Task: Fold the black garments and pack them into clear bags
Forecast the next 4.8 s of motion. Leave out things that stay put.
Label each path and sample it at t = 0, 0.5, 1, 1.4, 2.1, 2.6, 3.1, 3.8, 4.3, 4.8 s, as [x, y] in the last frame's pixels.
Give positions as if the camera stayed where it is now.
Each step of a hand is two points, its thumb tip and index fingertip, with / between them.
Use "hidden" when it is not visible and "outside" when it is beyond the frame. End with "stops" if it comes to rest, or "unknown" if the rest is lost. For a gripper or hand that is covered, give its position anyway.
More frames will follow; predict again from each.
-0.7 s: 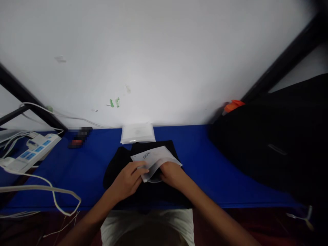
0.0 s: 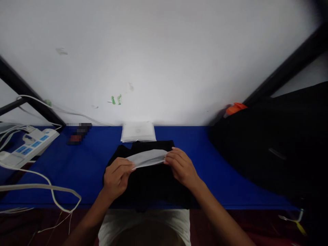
black garment: [149, 161] [152, 162] [162, 132] [166, 131] [169, 131] stops
black garment: [151, 183] [151, 183] [151, 183] [151, 183] [152, 178] [151, 173] [152, 161] [150, 167] [149, 167] [143, 166]
clear plastic bag with logo: [149, 159] [152, 161] [161, 132] [167, 131] [170, 131] stops
left hand: [133, 167]/[136, 168] [133, 169]/[137, 171] [128, 182]/[129, 178] [122, 197]/[126, 189] [118, 172]/[122, 170] [117, 160]/[120, 155] [136, 146]/[137, 144] [121, 154]/[123, 149] [118, 172]/[120, 166] [107, 158]/[99, 154]
right hand: [167, 162]/[161, 162] [174, 162]/[170, 156] [179, 139]/[168, 128] [182, 146]/[171, 138] [179, 183]/[176, 183] [182, 169]/[176, 164] [171, 143]/[166, 141] [174, 170]/[170, 168] [170, 171]/[167, 171] [175, 169]/[172, 167]

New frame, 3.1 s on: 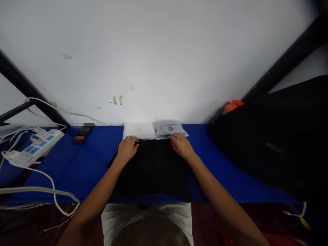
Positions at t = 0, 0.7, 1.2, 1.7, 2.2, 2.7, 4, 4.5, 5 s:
black garment: [153, 156] [150, 161] [149, 161] [143, 160] [151, 161] [152, 160] [163, 165] [157, 165] [156, 162]
clear plastic bag with logo: [139, 130] [139, 130] [139, 130] [139, 130] [139, 130] [139, 130] [142, 131] [151, 150] [155, 158]
left hand: [137, 143]/[138, 142] [124, 151]/[125, 147] [121, 168]/[122, 163] [110, 155]/[103, 151] [126, 158]/[123, 153] [129, 156]/[126, 156] [130, 139]/[137, 134] [138, 169]/[154, 154] [143, 174]/[156, 166]
right hand: [172, 140]/[166, 139] [174, 166]/[171, 164] [171, 167]/[168, 166] [176, 165]/[173, 162] [175, 165]/[172, 164] [176, 165]/[173, 164] [181, 180]/[161, 160] [164, 171]/[152, 154] unknown

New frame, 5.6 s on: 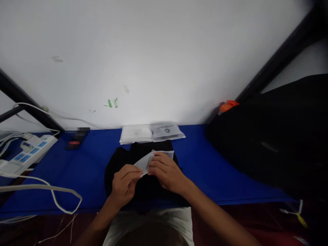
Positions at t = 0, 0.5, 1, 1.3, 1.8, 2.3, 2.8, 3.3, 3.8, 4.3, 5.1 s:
black garment: [151, 163] [147, 173] [166, 129] [168, 126] stops
black garment: [150, 189] [150, 189] [150, 189] [150, 189] [149, 178] [152, 158] [148, 167] [144, 168] [142, 170] [149, 172] [157, 174]
clear plastic bag with logo: [152, 161] [146, 173] [166, 128] [168, 126] stops
left hand: [138, 174]/[143, 176] [135, 180]/[140, 182] [125, 201]/[126, 190] [122, 197]/[126, 194] [122, 173]/[123, 176] [133, 148]/[135, 146] [120, 159]/[121, 155] [116, 177]/[116, 180] [110, 171]/[107, 170] [131, 170]/[129, 155] [150, 177]/[151, 166]
right hand: [153, 171]/[148, 173] [155, 173]/[148, 163] [175, 135]/[165, 127] [170, 147]/[163, 138] [175, 179]/[172, 178] [170, 145]/[166, 144] [172, 173]/[170, 173] [168, 168]/[165, 168] [170, 169]/[167, 167] [167, 172]/[164, 170] [170, 174]/[163, 173]

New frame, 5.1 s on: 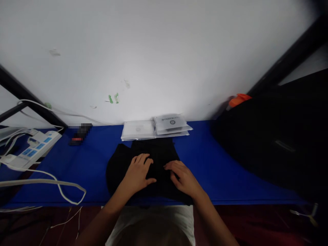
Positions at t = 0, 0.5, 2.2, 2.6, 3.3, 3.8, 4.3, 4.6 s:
black garment: [158, 172] [157, 171] hidden [155, 153] [144, 159] [149, 152] [170, 122] [172, 121]
clear plastic bag with logo: [138, 130] [138, 130] [154, 159] [155, 152] [144, 157] [148, 152] [170, 121] [172, 120]
left hand: [152, 174]/[152, 163] [152, 166]/[154, 160] [141, 174]/[152, 168] [140, 165]/[143, 166] [123, 159]/[110, 166] [128, 170]/[124, 165] [123, 200]/[131, 184] [122, 192]/[127, 190]
right hand: [172, 172]/[164, 171] [168, 175]/[154, 162] unknown

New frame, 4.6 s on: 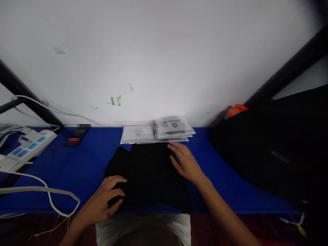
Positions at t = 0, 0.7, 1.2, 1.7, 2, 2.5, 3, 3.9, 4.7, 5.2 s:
black garment: [150, 178] [151, 174] [153, 171] [147, 175] [145, 175] [142, 176] [149, 177] [161, 181] [163, 174] [154, 178]
clear plastic bag with logo: [137, 134] [137, 134] [137, 134] [137, 134] [137, 134] [137, 134] [137, 134] [137, 134] [139, 134] [147, 160]
left hand: [120, 199]/[126, 196] [129, 153]/[130, 147] [129, 168]/[133, 168] [117, 154]/[118, 152] [115, 176]/[114, 181] [109, 170]/[105, 168] [130, 169]/[129, 160] [153, 180]/[159, 177] [128, 142]/[134, 140] [138, 185]/[155, 168]
right hand: [172, 157]/[167, 144] [175, 159]/[170, 151] [178, 165]/[170, 161] [170, 177]/[165, 173] [168, 176]/[165, 174] [171, 178]/[167, 170] [165, 184]/[162, 178] [169, 182]/[161, 168] [178, 186]/[160, 169] [155, 177]/[147, 167]

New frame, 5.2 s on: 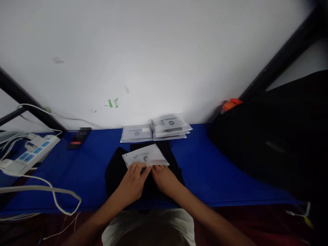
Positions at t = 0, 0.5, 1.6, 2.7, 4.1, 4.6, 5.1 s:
black garment: [153, 174] [153, 170] [148, 164] [168, 123] stops
black garment: hidden [147, 187] [147, 187] [147, 187] [149, 185] [145, 175] [134, 170]
clear plastic bag with logo: [146, 158] [151, 163] [147, 163] [168, 122] stops
left hand: [138, 182]/[153, 165] [138, 179]/[151, 173] [133, 175]/[135, 167] [138, 181]/[135, 163] [129, 163]/[129, 159] [129, 163]/[132, 163] [115, 159]/[116, 155]
right hand: [154, 174]/[147, 165] [153, 171]/[149, 165] [165, 160]/[150, 154] [165, 132]/[167, 124] [177, 164]/[173, 155] [171, 158]/[166, 157] [161, 166]/[159, 164]

